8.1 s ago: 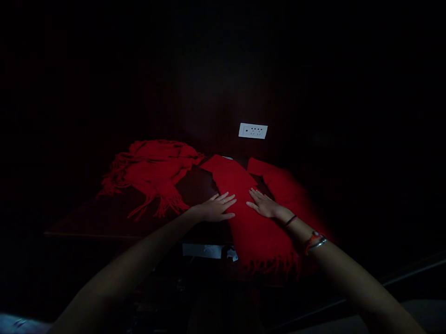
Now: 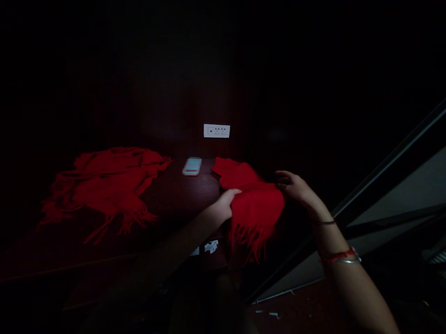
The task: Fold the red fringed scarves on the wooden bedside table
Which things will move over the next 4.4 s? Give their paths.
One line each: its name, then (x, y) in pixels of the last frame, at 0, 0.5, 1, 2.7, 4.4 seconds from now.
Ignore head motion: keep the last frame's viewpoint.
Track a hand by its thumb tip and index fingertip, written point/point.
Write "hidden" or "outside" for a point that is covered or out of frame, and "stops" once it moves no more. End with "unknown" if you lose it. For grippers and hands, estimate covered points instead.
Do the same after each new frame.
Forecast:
left hand: (244, 196)/(249, 197) (235, 197)/(236, 199) (234, 178)/(235, 175) (217, 166)/(214, 162) (230, 172)/(228, 169)
right hand: (278, 186)/(273, 174) (269, 194)/(268, 193) (259, 167)/(256, 164) unknown

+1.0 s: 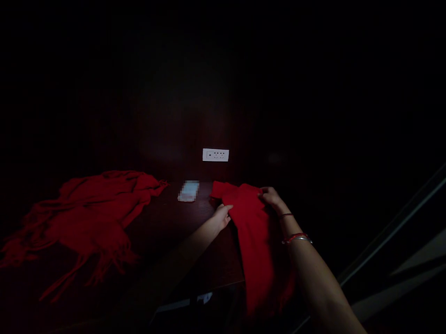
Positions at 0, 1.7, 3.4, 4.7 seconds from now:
left hand: (234, 206)/(235, 202) (216, 191)/(213, 186) (230, 198)/(227, 195) (228, 199)/(231, 193)

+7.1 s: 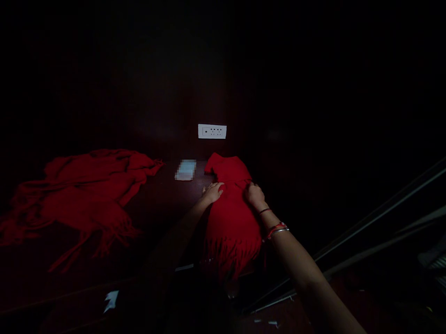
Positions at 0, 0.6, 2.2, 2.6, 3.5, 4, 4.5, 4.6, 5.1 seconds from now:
folded red fringed scarf: (233, 206) (235, 208) (243, 210) (243, 210) (244, 208) (245, 211) stops
left hand: (222, 191)/(224, 185) (220, 187)/(218, 187) (222, 191)/(222, 189) (223, 187)/(222, 184) (228, 206)/(224, 193) (234, 219)/(222, 203) (247, 242)/(245, 250) (240, 236)/(234, 251) (233, 217)/(230, 221)
right hand: (247, 190)/(249, 189) (251, 183)/(250, 184) (255, 180)/(253, 177) (255, 175)/(257, 172) (265, 200)/(265, 191) (266, 216)/(267, 200) (274, 220)/(270, 207) (268, 212)/(267, 200) (259, 206)/(264, 195)

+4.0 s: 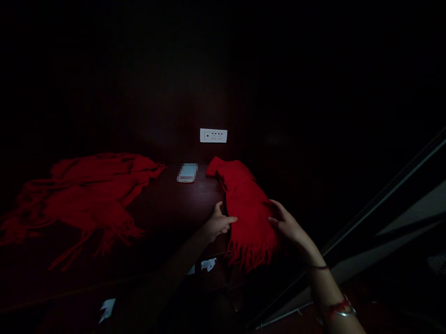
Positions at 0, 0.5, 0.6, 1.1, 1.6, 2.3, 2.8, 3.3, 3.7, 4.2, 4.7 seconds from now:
folded red fringed scarf: (247, 210) (249, 210) (249, 211) (249, 213) (250, 209) (251, 201) (252, 200) (253, 207) (255, 211) (248, 210) (249, 213)
left hand: (237, 217)/(224, 203) (250, 240)/(249, 249) (244, 235)/(238, 249) (236, 216)/(233, 220) (235, 212)/(232, 215) (237, 220)/(234, 208) (249, 228)/(252, 219) (229, 209)/(231, 215) (249, 216)/(250, 207) (254, 206)/(263, 206) (247, 207)/(248, 203)
right hand: (269, 214)/(269, 199) (277, 219)/(273, 206) (271, 211)/(269, 199) (262, 206)/(266, 195) (266, 207)/(267, 197) (266, 210)/(263, 211) (262, 201)/(261, 204) (253, 225)/(250, 228) (277, 212)/(274, 206) (266, 216)/(262, 207) (263, 214)/(261, 209)

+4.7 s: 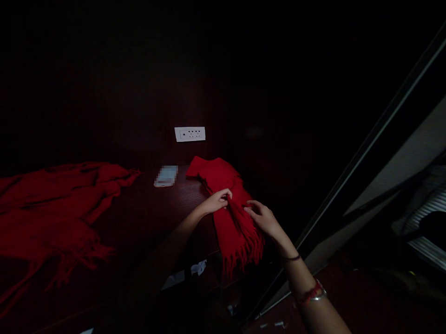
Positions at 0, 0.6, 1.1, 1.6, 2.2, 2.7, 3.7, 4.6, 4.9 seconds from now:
left hand: (229, 204)/(230, 200) (232, 200)/(233, 197) (249, 216)/(246, 197) (237, 217)/(232, 201) (229, 207)/(225, 196) (204, 174)/(195, 170) (200, 185)/(194, 178) (106, 195)/(110, 187) (96, 199)/(94, 190)
right hand: (245, 209)/(243, 204) (259, 214)/(255, 214) (268, 215)/(263, 213) (264, 208)/(254, 204) (235, 189)/(238, 181) (212, 172)/(217, 160) (212, 175)/(217, 162) (155, 194)/(156, 185) (151, 196)/(150, 188)

